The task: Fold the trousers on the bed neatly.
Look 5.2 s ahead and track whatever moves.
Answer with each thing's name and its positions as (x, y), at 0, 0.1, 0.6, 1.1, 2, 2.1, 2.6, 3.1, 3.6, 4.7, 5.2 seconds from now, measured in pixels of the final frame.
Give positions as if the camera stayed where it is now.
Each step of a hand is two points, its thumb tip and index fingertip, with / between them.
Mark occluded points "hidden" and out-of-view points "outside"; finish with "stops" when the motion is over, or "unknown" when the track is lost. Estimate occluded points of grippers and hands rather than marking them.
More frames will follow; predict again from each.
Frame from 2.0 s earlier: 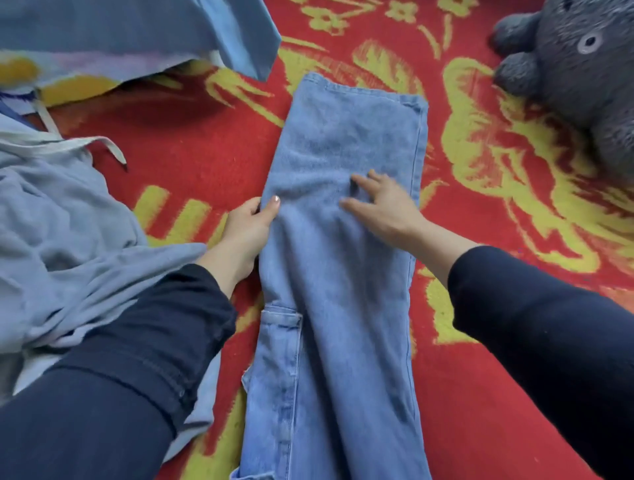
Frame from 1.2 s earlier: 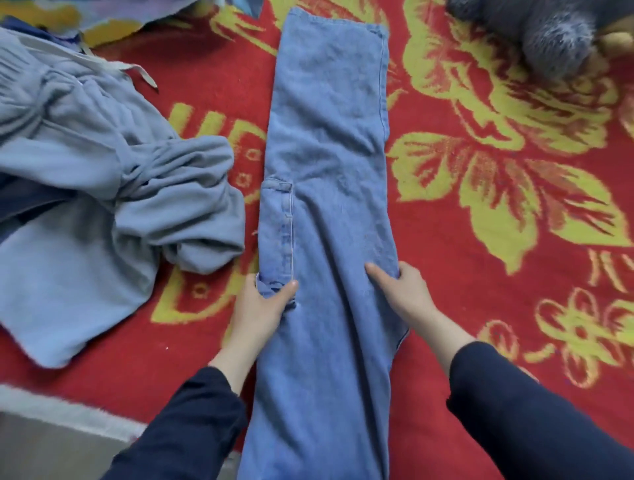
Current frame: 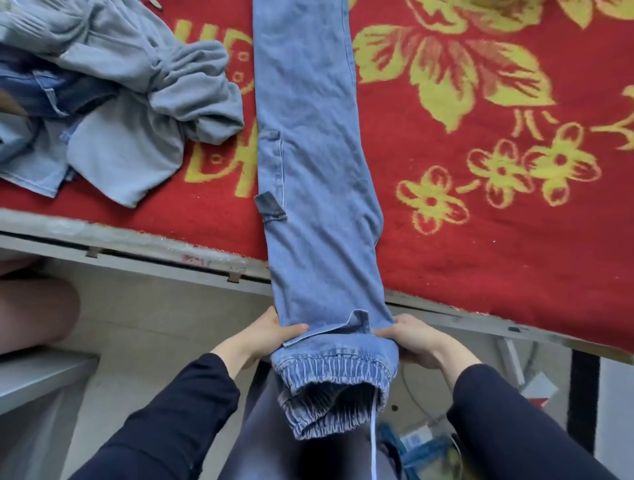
light blue cargo jeans: (317, 178) (320, 184) (307, 116) (295, 23) (305, 63) (307, 68) (307, 67) (307, 81) (299, 95) (287, 117) (146, 322)
left hand: (312, 327)/(301, 304) (312, 321)/(280, 281) (252, 141)/(260, 135) (276, 1)/(273, 5) (292, 153)/(292, 134) (288, 176)/(286, 140) (282, 164)/(288, 145) (277, 122)/(270, 123) (294, 113)/(287, 89) (275, 141)/(271, 116) (180, 359)/(148, 303)
right hand: (369, 341)/(373, 340) (381, 337)/(379, 314) (377, 145)/(364, 127) (336, 8)/(341, 10) (346, 168)/(344, 147) (346, 186)/(343, 152) (344, 156)/(338, 151) (352, 117)/(360, 108) (319, 103)/(320, 88) (327, 133)/(316, 105) (223, 285)/(195, 257)

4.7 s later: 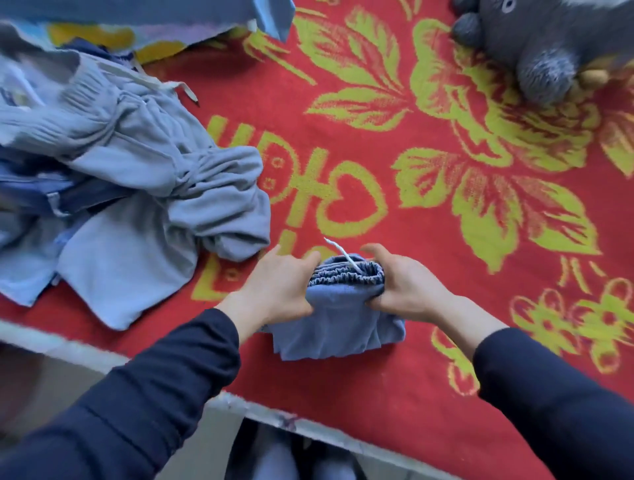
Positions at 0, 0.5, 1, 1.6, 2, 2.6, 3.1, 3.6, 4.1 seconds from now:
light blue cargo jeans: (339, 312) outside outside outside outside outside outside outside outside
left hand: (310, 297)/(310, 272) outside outside outside outside outside outside outside outside
right hand: (373, 297)/(362, 257) outside outside outside outside outside outside outside outside

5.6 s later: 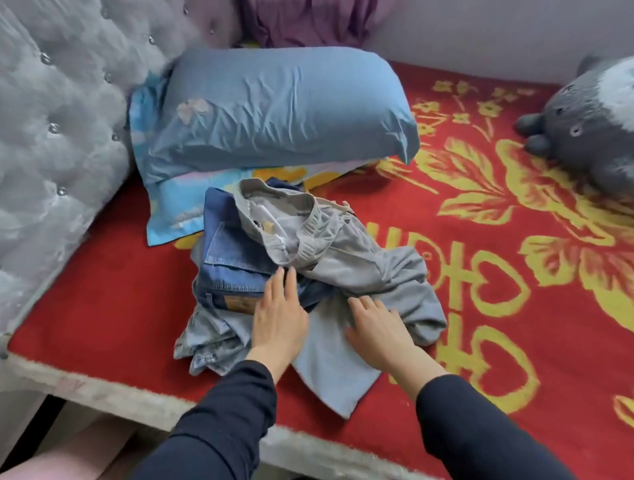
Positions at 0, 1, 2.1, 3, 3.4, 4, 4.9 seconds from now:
grey sweatpants: (347, 272) (349, 279) outside hidden outside hidden outside
left hand: (297, 307)/(287, 269) (296, 239)/(297, 250) unknown
right hand: (350, 321)/(350, 304) (406, 242)/(418, 237) unknown

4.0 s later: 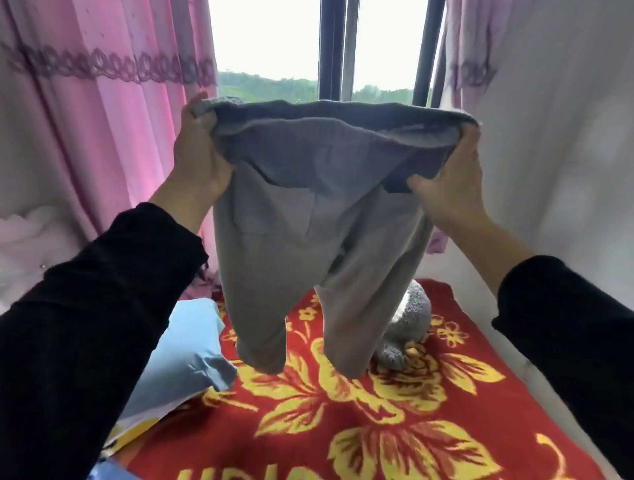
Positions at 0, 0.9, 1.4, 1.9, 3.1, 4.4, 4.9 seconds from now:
grey sweatpants: (322, 247) outside outside outside outside outside outside
left hand: (214, 116)/(218, 99) outside outside outside outside outside outside/(279, 477)
right hand: (401, 172)/(451, 122) outside outside outside outside outside (326, 443)/(335, 443)

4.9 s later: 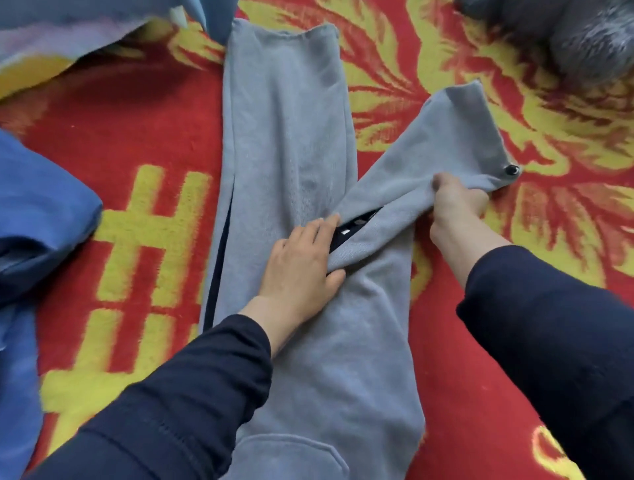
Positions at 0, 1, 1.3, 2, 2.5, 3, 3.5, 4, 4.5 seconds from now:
grey sweatpants: (332, 297) (298, 252) (293, 255) (289, 291) (295, 393) outside outside outside (311, 345)
left hand: (339, 263)/(335, 212) (249, 178)/(259, 180) (216, 189)/(229, 198) (195, 340)/(190, 335) outside outside outside outside (233, 211)/(223, 213)
right hand: (432, 178)/(444, 181) (258, 88)/(268, 86) (222, 100)/(233, 104) (329, 341)/(349, 295) outside outside outside outside (373, 232)/(371, 229)

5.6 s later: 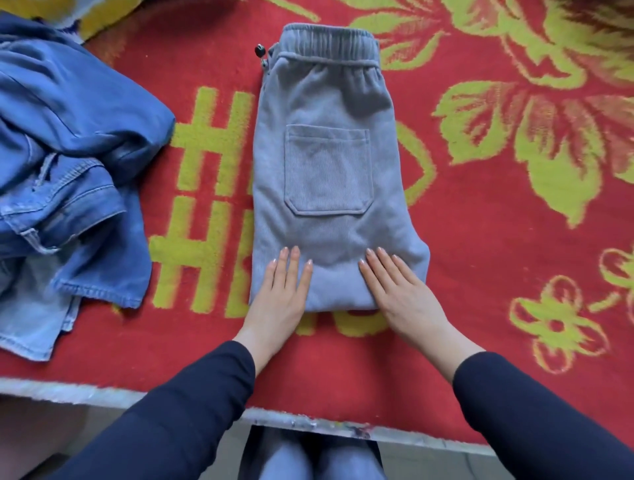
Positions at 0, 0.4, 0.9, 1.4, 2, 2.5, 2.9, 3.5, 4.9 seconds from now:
grey sweatpants: (332, 178) (336, 250) (339, 251) (339, 212) (335, 216) (331, 264) outside outside outside
left hand: (292, 289)/(300, 267) (289, 385)/(308, 348) (288, 258)/(285, 257) (305, 145)/(302, 130) (311, 168)/(299, 161) (303, 260)/(294, 227) outside outside outside
right hand: (387, 288)/(373, 266) (406, 358)/(375, 339) (393, 246)/(416, 237) (377, 161)/(383, 132) (369, 172)/(359, 164) (367, 248)/(377, 223) outside/(328, 468) outside outside

